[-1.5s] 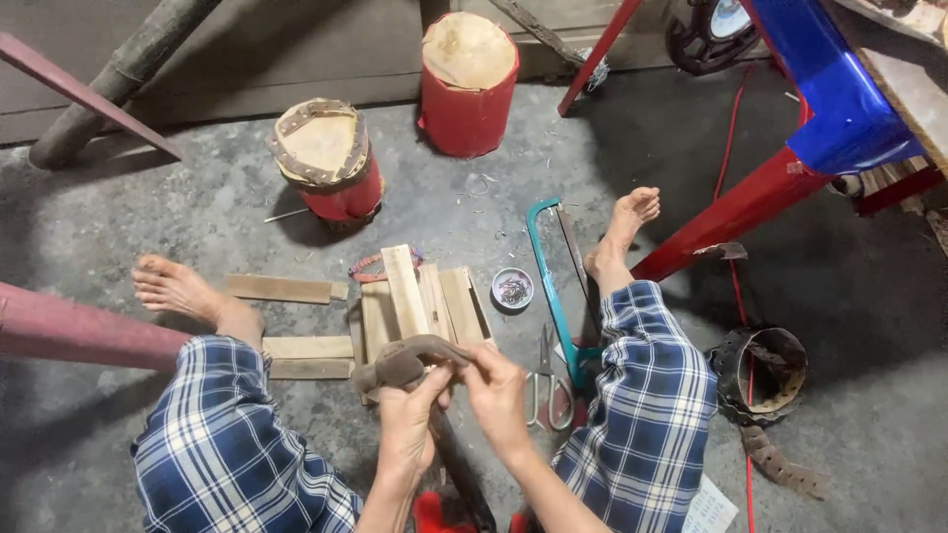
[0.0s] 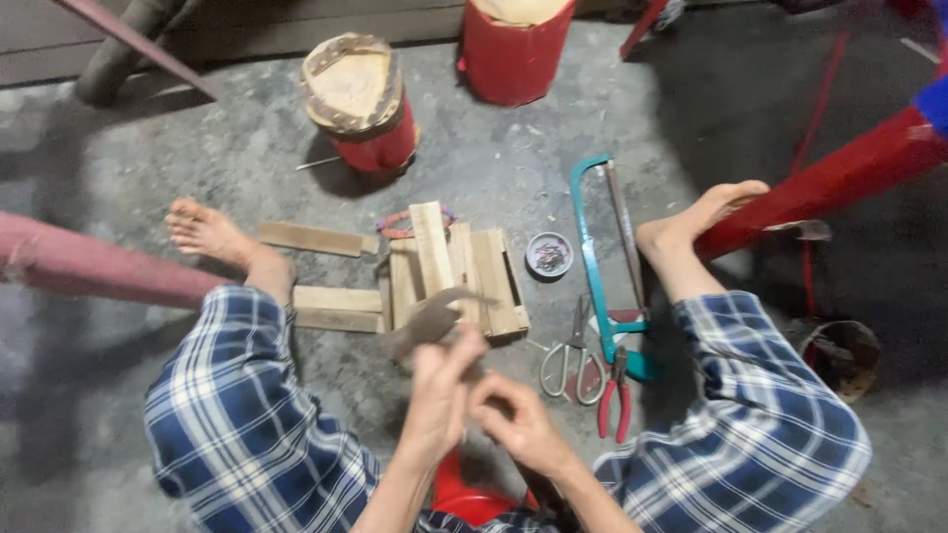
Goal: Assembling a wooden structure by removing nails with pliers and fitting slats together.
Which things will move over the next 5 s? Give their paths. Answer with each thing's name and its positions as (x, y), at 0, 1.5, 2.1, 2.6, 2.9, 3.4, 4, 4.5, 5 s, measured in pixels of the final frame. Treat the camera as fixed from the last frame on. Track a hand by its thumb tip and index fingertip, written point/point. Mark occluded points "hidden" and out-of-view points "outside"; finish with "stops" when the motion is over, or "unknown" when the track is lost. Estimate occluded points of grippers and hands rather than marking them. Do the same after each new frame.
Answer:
claw hammer: (462, 370) (600, 373) stops
wooden slat frame with two colorful rings: (425, 266) (436, 265) (447, 266) (436, 264) (435, 260) (430, 263) (457, 257) stops
left hand: (471, 343)/(471, 332) (420, 324)/(394, 304) (415, 323)/(401, 304) (417, 321)/(400, 307) (423, 323)/(399, 304) (423, 327)/(398, 308) (440, 327)/(413, 298) (454, 324)/(431, 302) (447, 312)/(432, 295)
right hand: (477, 417)/(477, 414) (614, 351)/(615, 354) (539, 293)/(537, 297) (526, 309)/(528, 314) (485, 330)/(487, 331) (476, 332)/(476, 327) (496, 322)/(494, 326) (507, 354)/(506, 356) (493, 273)/(496, 274)

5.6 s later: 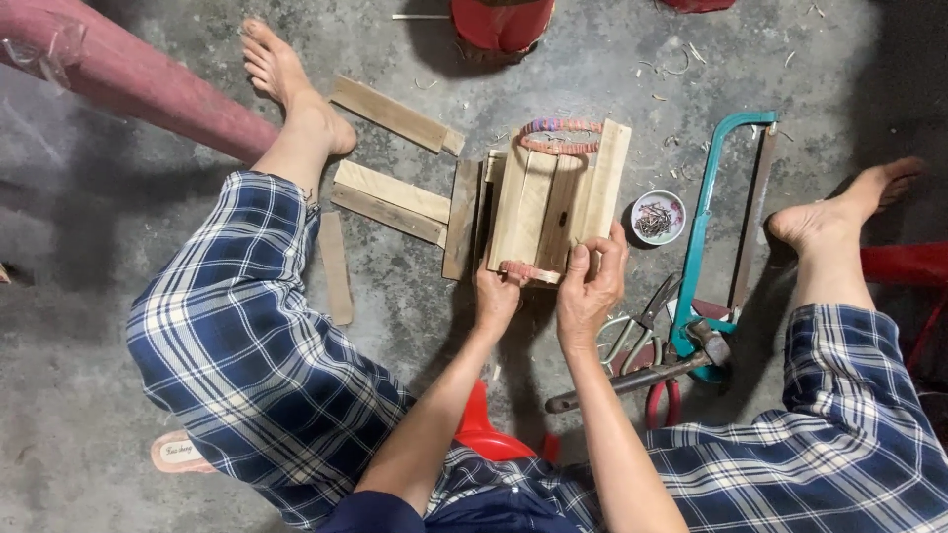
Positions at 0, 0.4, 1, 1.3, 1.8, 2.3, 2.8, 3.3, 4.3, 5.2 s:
thin wooden slat: (388, 215) (388, 215) (379, 217) (436, 210) (422, 203) (480, 205) (480, 196) (478, 201) (465, 224) (465, 224)
thin brown wooden slat: (461, 219) (461, 219) (461, 219) (459, 209) (455, 192) (493, 205) (492, 194) (491, 197) (478, 216) (478, 216)
left hand: (517, 269)/(515, 249) (523, 273)/(509, 246) (410, 219)/(373, 228) (449, 242)/(446, 252) (456, 237)/(425, 229) (493, 250)/(485, 208) (506, 226)/(491, 186) (507, 213)/(498, 170) (522, 283)/(505, 276) (528, 295)/(543, 274)
right hand: (580, 243)/(581, 248) (593, 245)/(591, 254) (598, 245)/(597, 250) (599, 244)/(599, 251) (603, 243)/(603, 249) (612, 244)/(610, 248) (605, 241)/(603, 246) (607, 241)/(605, 246) (603, 237)/(604, 243) (594, 234)/(598, 240)

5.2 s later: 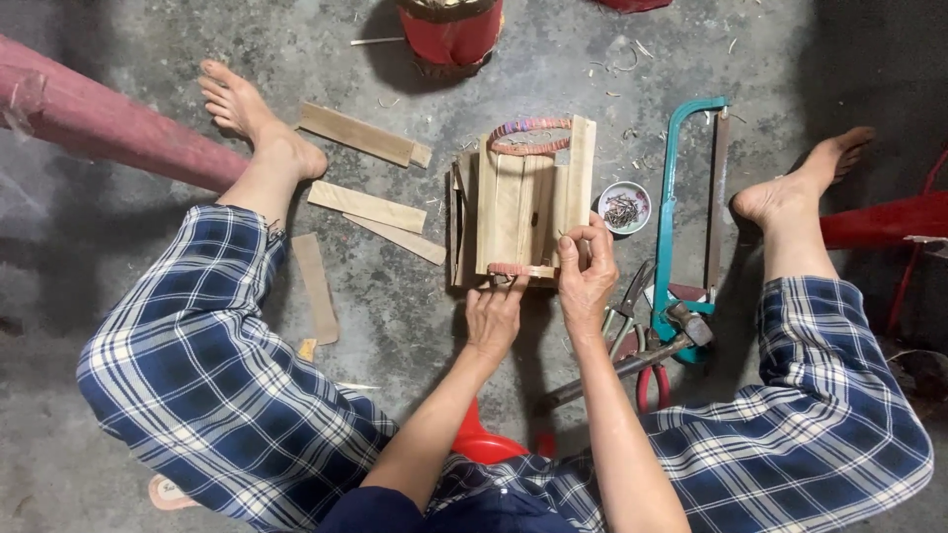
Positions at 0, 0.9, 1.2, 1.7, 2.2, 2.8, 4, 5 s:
claw hammer: (646, 358) (646, 358) (646, 358) (646, 358) (646, 358) (646, 358) (638, 370) (628, 331)
wooden slat frame with two colorful rings: (533, 198) (528, 211) (531, 212) (527, 217) (528, 216) (519, 215) (519, 216) (524, 223)
left hand: (514, 298)/(526, 276) (520, 299)/(522, 299) (518, 304)/(523, 301) (518, 298)/(523, 301) (522, 293)/(526, 288) (517, 292)/(520, 274) (523, 286)/(520, 282) (525, 291)/(524, 288)
right hand: (565, 233)/(570, 239) (539, 288)/(540, 301) (532, 284)/(538, 306) (525, 278)/(536, 298) (530, 293)/(531, 312) (533, 301)/(530, 311) (632, 343)/(645, 330) (637, 288)/(620, 310)

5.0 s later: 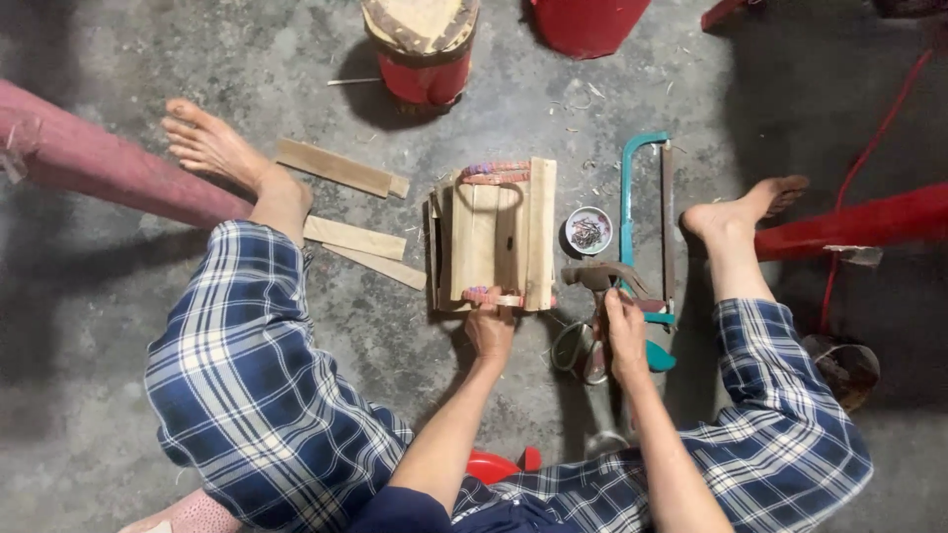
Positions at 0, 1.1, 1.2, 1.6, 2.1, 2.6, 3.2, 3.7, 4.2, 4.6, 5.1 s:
claw hammer: (604, 329) (560, 353) (557, 346) (559, 338) (560, 344) (562, 344) (561, 329) (561, 333) (553, 341) (555, 346) (556, 350)
right hand: (612, 287)/(597, 309) (521, 334)/(538, 332) (519, 326)/(534, 321) (523, 318)/(537, 317) (528, 319)/(536, 315) (531, 331)/(538, 313) (532, 326)/(538, 320) (529, 323)/(537, 323) (530, 319)/(537, 318) (530, 325)/(530, 313) (529, 329)/(532, 323)

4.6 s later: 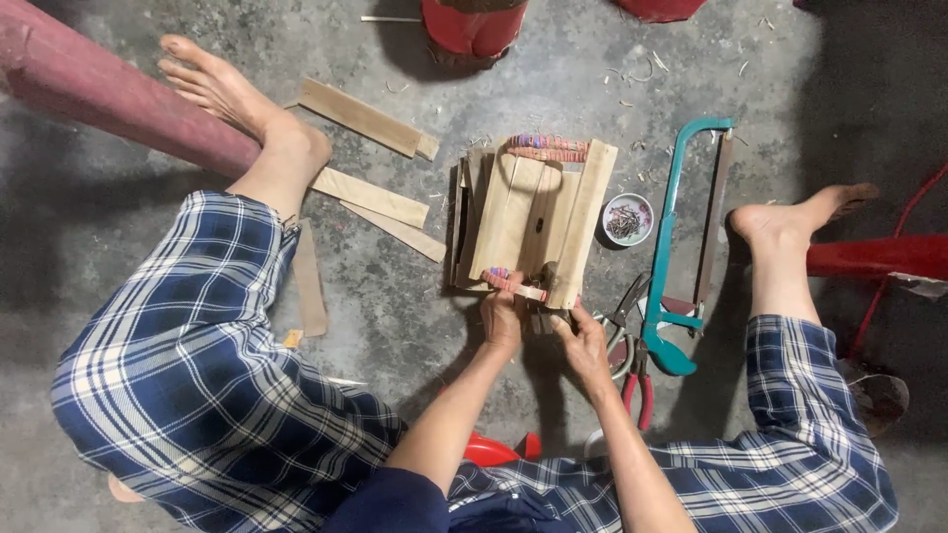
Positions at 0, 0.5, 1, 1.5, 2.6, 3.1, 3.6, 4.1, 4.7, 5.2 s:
claw hammer: (575, 348) (577, 355) (591, 357) (596, 342) (626, 333) (644, 318) (633, 330) (620, 337) stops
wooden slat frame with two colorful rings: (542, 221) (546, 221) (544, 221) (539, 224) (544, 214) (552, 201) (544, 199) (549, 191) (545, 194) (551, 201)
left hand: (528, 283)/(528, 281) (526, 280)/(536, 288) (529, 292)/(525, 285) (526, 292)/(524, 285) (528, 296)/(530, 282) (547, 290)/(549, 284) (511, 301)/(530, 285) (521, 310)/(518, 281) (525, 307)/(531, 280) (535, 296)/(514, 294)
right hand: (550, 322)/(552, 309) (550, 328)/(555, 322) (553, 341)/(557, 324) (550, 330)/(563, 330) (575, 320)/(578, 302) (597, 300)/(597, 278) (589, 295)/(589, 278) (593, 292)/(593, 276) (593, 297)/(592, 282) (588, 298)/(588, 288)

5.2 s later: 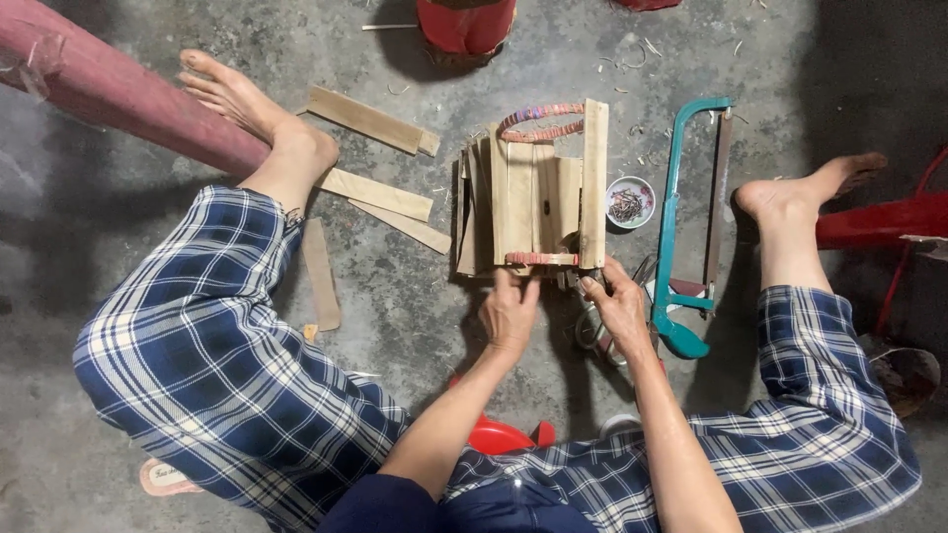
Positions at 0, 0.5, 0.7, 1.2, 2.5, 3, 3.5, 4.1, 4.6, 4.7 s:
claw hammer: (610, 314) (611, 314) (610, 315) (611, 328) (621, 332) (597, 348) (585, 339) stops
left hand: (537, 282)/(517, 281) (518, 260)/(499, 247) (523, 261)/(500, 246) (518, 252)/(500, 230) (516, 249)/(502, 241) (517, 253)/(502, 247) (516, 255)/(507, 253) (519, 253)/(508, 247) (519, 256)/(510, 254) (515, 261)/(508, 259)
right hand: (586, 278)/(586, 269) (588, 278)/(589, 265) (587, 279)/(588, 263) (590, 300)/(590, 293) (579, 325)/(581, 314) (577, 345)/(584, 334) (578, 262)/(573, 262) (572, 253)/(576, 260) stops

